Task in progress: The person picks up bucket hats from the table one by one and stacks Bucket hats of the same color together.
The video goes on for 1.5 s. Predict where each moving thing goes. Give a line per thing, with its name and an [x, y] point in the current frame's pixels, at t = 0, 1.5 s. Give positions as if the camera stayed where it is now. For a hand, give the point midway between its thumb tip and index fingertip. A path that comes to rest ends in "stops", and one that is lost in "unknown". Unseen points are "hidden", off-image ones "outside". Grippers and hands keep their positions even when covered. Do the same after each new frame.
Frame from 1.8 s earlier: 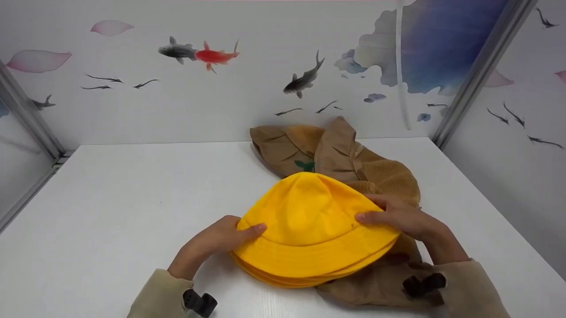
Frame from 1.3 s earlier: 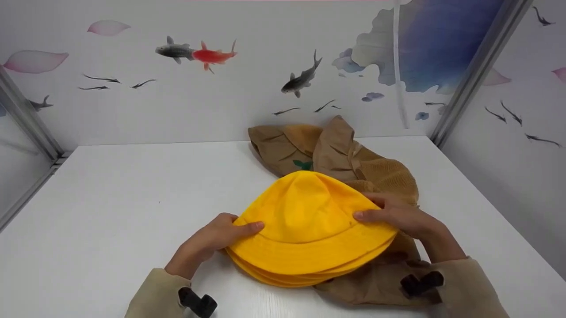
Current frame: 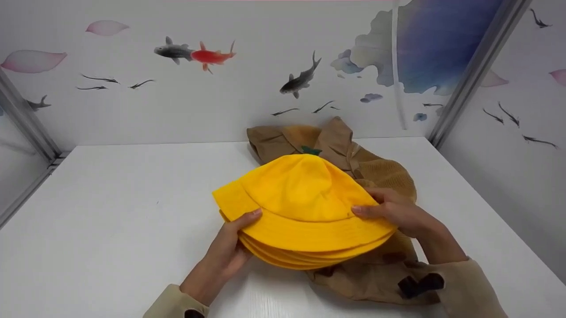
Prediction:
stack of yellow bucket hats: [303, 210] [262, 200]
left hand: [267, 206] [222, 206]
right hand: [354, 206] [342, 196]

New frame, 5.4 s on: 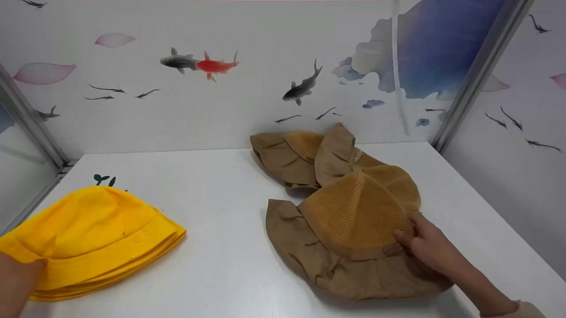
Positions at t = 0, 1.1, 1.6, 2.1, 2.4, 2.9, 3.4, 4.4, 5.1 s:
brown bucket hat with knit crown: [354, 237] [308, 208] [291, 212] [288, 213] [285, 218] [281, 228] stops
tan bucket hat with knit crown: [367, 166] [367, 166] [367, 166] [367, 166] [367, 166] [367, 166] [368, 189] [381, 174] [385, 169]
right hand: [396, 225] [353, 188] [336, 182] [333, 179] [332, 184] [368, 178] [404, 212] [423, 163] [427, 156]

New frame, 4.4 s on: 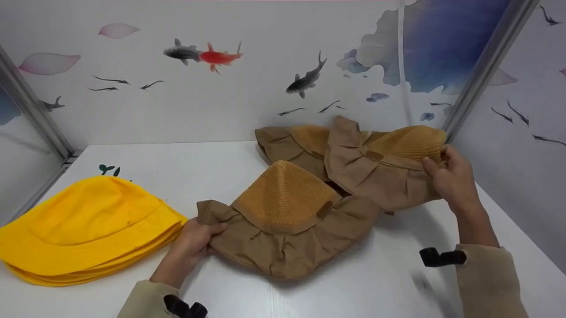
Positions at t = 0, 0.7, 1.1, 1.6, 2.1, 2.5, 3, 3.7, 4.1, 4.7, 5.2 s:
brown bucket hat with knit crown: [283, 223] [284, 222] [284, 222] [262, 239] [314, 237] [357, 236] [292, 268] stops
tan bucket hat with knit crown: [385, 164] [389, 158] [385, 151] [324, 166] [274, 207] [276, 215] stops
olive-brown bucket hat with strap: [298, 146] [298, 146] [298, 146] [298, 146] [298, 146] [298, 146] [298, 146] [298, 146] [298, 146] [320, 157] [327, 155]
left hand: [230, 222] [229, 216] [221, 207] [222, 205] [213, 197] [206, 197] [226, 211] [225, 215] stops
right hand: [427, 156] [431, 149] [427, 147] [380, 158] [336, 185] [330, 188] [331, 190] [336, 206] [352, 179] [363, 174] [368, 165]

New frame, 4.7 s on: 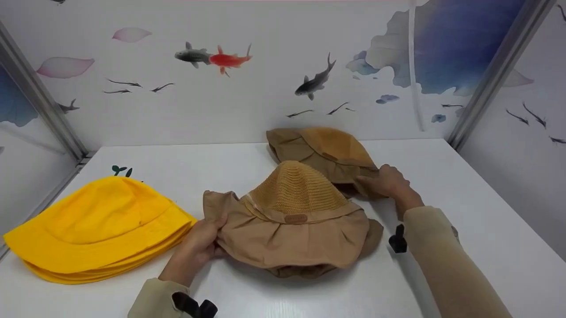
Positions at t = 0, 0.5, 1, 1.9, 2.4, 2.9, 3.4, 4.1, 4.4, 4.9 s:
tan bucket hat with knit crown: [290, 217] [289, 218] [290, 217] [291, 223] [289, 247] [289, 252] [286, 259] [287, 262] [289, 260] [291, 264]
olive-brown bucket hat with strap: [329, 159] [337, 157] [341, 134] [310, 123] [294, 169] [288, 191] [290, 201] [290, 204] [291, 202] [293, 206]
left hand: [235, 217] [233, 217] [233, 215] [233, 216] [233, 215] [224, 205] [218, 192] [229, 211] [231, 216] [228, 204]
right hand: [373, 177] [377, 167] [385, 146] [364, 138] [351, 170] [344, 190] [350, 210] [353, 208] [356, 189] [345, 199]

